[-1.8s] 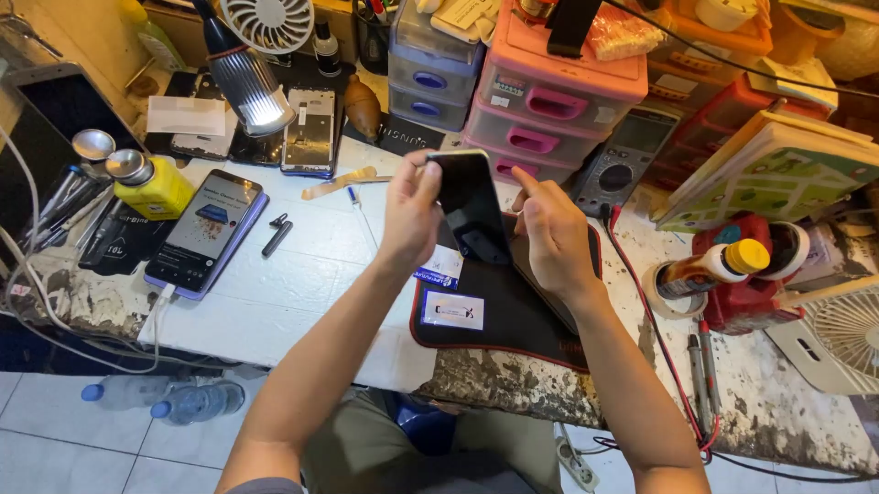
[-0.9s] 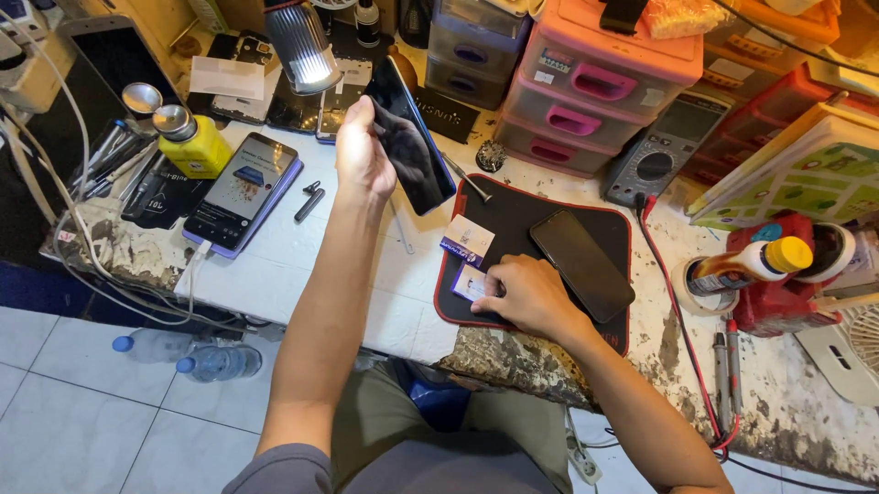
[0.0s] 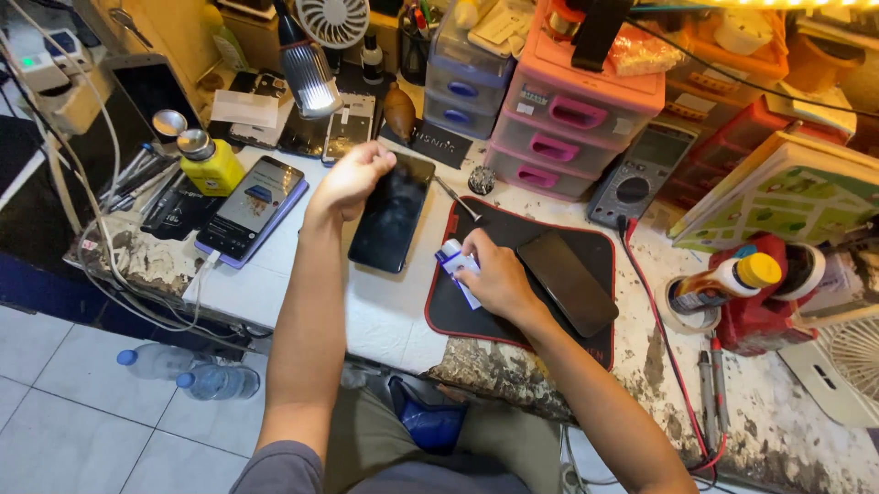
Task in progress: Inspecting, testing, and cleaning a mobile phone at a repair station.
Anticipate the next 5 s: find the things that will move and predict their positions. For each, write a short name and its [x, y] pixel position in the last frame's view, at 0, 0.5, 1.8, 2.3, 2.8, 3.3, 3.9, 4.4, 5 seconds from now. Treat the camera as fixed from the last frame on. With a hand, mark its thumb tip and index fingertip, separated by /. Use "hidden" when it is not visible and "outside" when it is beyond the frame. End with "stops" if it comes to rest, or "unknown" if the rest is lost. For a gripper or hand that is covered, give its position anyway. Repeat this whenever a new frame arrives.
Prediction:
black smartphone with blue edge: [391, 211] [455, 275] [463, 277] stops
white and blue wipe packet: [467, 285] [511, 228] hidden hidden hidden hidden hidden hidden hidden
white and blue wipe packet: [450, 255] [492, 218] hidden hidden hidden hidden hidden hidden hidden
left hand: [392, 157]/[390, 164] [485, 231]/[477, 219] [331, 365]/[335, 360] unknown
right hand: [459, 279]/[466, 254] [488, 216]/[505, 223] [373, 275]/[361, 278] [400, 262]/[387, 266] [567, 214]/[567, 208] [523, 250]/[520, 250] [460, 266]/[452, 258] [457, 287]/[449, 272] [418, 260]/[417, 257]

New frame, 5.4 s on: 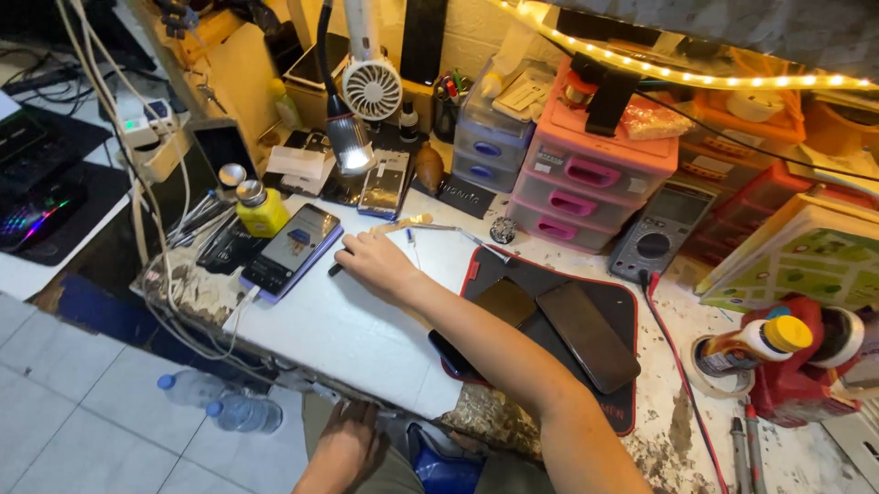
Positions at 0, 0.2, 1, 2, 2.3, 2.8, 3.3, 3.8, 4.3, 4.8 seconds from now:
black smartphone with blue edge: [494, 313] [494, 313] [494, 313] [494, 313] [494, 313] [494, 313] [501, 309] [507, 298] [518, 253] [521, 280]
dark phone screen panel: [588, 336] [588, 336] [588, 336] [588, 336] [588, 336] [588, 336] [568, 317] [583, 336] [609, 341] [609, 341]
small black clip-like tool: [338, 266] [340, 259] hidden hidden hidden [525, 89] stops
left hand: [383, 437]/[377, 405] [382, 440]/[376, 398] [390, 444]/[375, 440] [377, 328]/[384, 320] [375, 328]/[383, 322] [418, 321]/[421, 319] [504, 344]/[485, 286] [532, 318]/[502, 277] [536, 282]/[505, 236] [541, 326]/[516, 265]
right hand: [353, 259]/[345, 260] [351, 247]/[359, 252] [541, 76]/[537, 83] [521, 79]/[520, 89] [476, 83]/[476, 69] [540, 279]/[540, 276] [555, 336]/[577, 281] [558, 329]/[594, 286] [538, 259]/[535, 243] [520, 279]/[533, 260]

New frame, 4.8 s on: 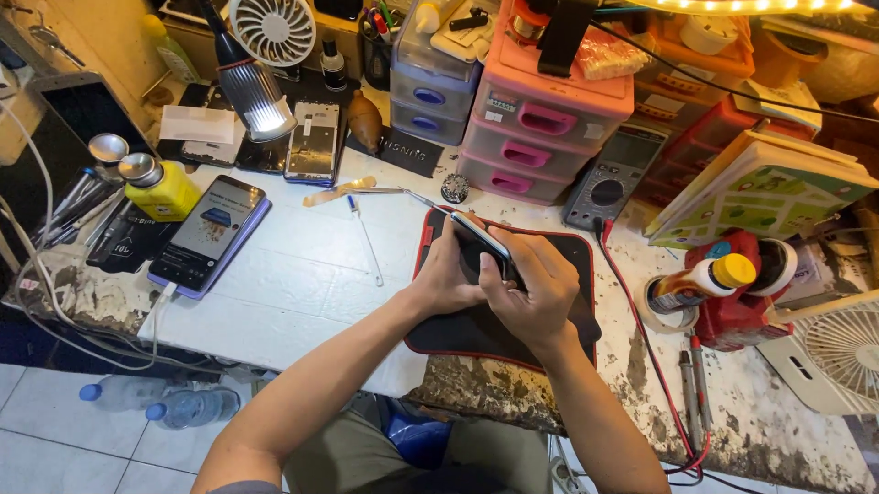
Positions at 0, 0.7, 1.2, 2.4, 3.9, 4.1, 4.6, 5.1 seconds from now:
black smartphone with blue edge: [479, 247] [482, 251] [482, 253] [483, 252] [491, 276] [490, 277] [483, 282] [485, 253]
left hand: [504, 295]/[472, 230] [505, 296]/[478, 229] [511, 294]/[483, 225] [506, 298]/[471, 236] [490, 254]/[487, 226] [484, 248]/[486, 235] [475, 232]/[486, 236] [519, 284]/[476, 176]
right hand: [480, 253]/[493, 231] [482, 259]/[496, 234] [481, 258]/[494, 237] [492, 248]/[497, 231] [519, 222]/[512, 216] [511, 226]/[503, 219] [503, 233]/[496, 223] [507, 257]/[503, 229]

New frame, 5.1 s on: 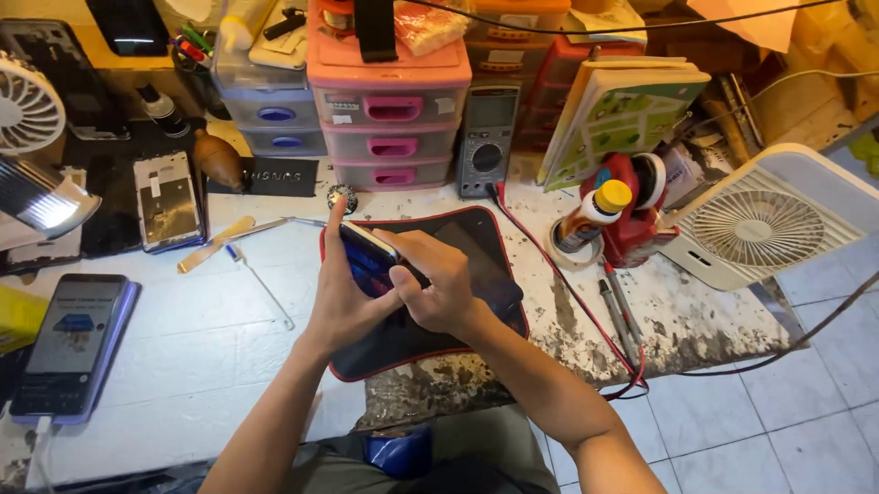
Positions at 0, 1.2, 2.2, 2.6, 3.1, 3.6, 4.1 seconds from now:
black smartphone with blue edge: [371, 261] [410, 315] [361, 260] [359, 258] [348, 261] stops
left hand: [413, 280]/[331, 187] [426, 366]/[425, 261] [395, 267]/[339, 214] [397, 267]/[338, 211] [397, 278]/[322, 218] [380, 283]/[318, 234] [380, 282]/[320, 233]
right hand: [385, 261]/[374, 233] [422, 210]/[416, 210] [420, 230]/[417, 227] [411, 257]/[401, 235] [386, 273]/[370, 259] [382, 265]/[373, 255] [382, 266]/[374, 253]

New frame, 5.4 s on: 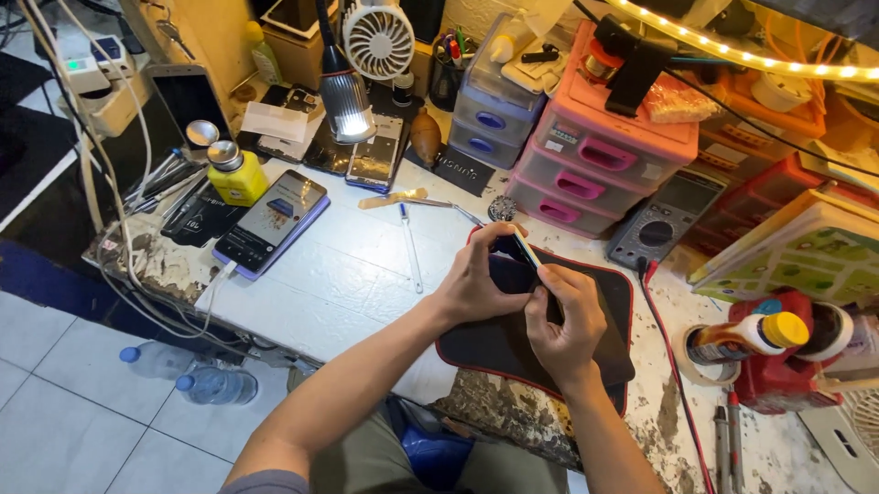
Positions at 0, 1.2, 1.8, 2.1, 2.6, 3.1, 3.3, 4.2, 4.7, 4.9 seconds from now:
black smartphone with blue edge: [515, 263] [507, 255] [503, 249] [511, 287] [508, 280] [514, 265] stops
brown rubber air blower: [424, 137] [424, 137] [424, 137] [424, 137] [419, 128] [594, 186] [622, 227] [579, 241] [563, 253] [567, 250]
left hand: [536, 298]/[511, 228] [534, 290]/[504, 222] [534, 286]/[497, 217] [531, 325]/[514, 252] [527, 323]/[508, 246] [536, 295]/[508, 224] [538, 298]/[516, 227] [538, 300]/[507, 241] stops
right hand: [541, 284]/[541, 267] [536, 287]/[530, 257] [507, 200]/[492, 176] [435, 117]/[431, 116] [407, 145]/[422, 103] [622, 158]/[601, 145] [702, 188]/[635, 202] [626, 203]/[577, 221] [608, 214]/[569, 243] [605, 211]/[569, 239]

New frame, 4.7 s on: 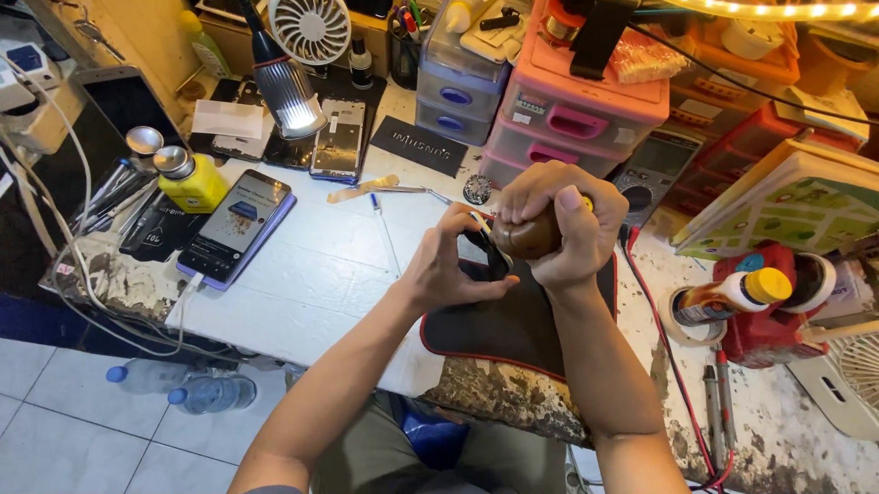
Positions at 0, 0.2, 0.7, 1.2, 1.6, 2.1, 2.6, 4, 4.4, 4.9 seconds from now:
black smartphone with blue edge: [486, 248] [487, 248] [482, 251] [478, 253] [478, 255] [479, 254] [476, 252] [459, 264] [458, 271] [469, 281]
brown rubber air blower: [530, 231] [534, 227] [538, 222] [544, 211] [539, 210] [536, 227] [520, 215] [503, 182] [500, 205] hidden
left hand: [511, 287]/[476, 229] [512, 285]/[477, 229] [510, 288]/[473, 232] [509, 288]/[466, 238] [508, 290]/[466, 240] [509, 292]/[467, 240] [509, 268]/[476, 218] [493, 230]/[446, 198] [492, 232]/[447, 200] [497, 232]/[464, 208]
right hand: [566, 187]/[530, 221] [562, 185]/[530, 217] [578, 165]/[545, 205] [587, 153]/[553, 190] [574, 155]/[540, 189] [568, 171]/[543, 211] [546, 176]/[510, 198] [517, 133]/[501, 162] [488, 210]/[501, 212] [492, 187]/[496, 185]

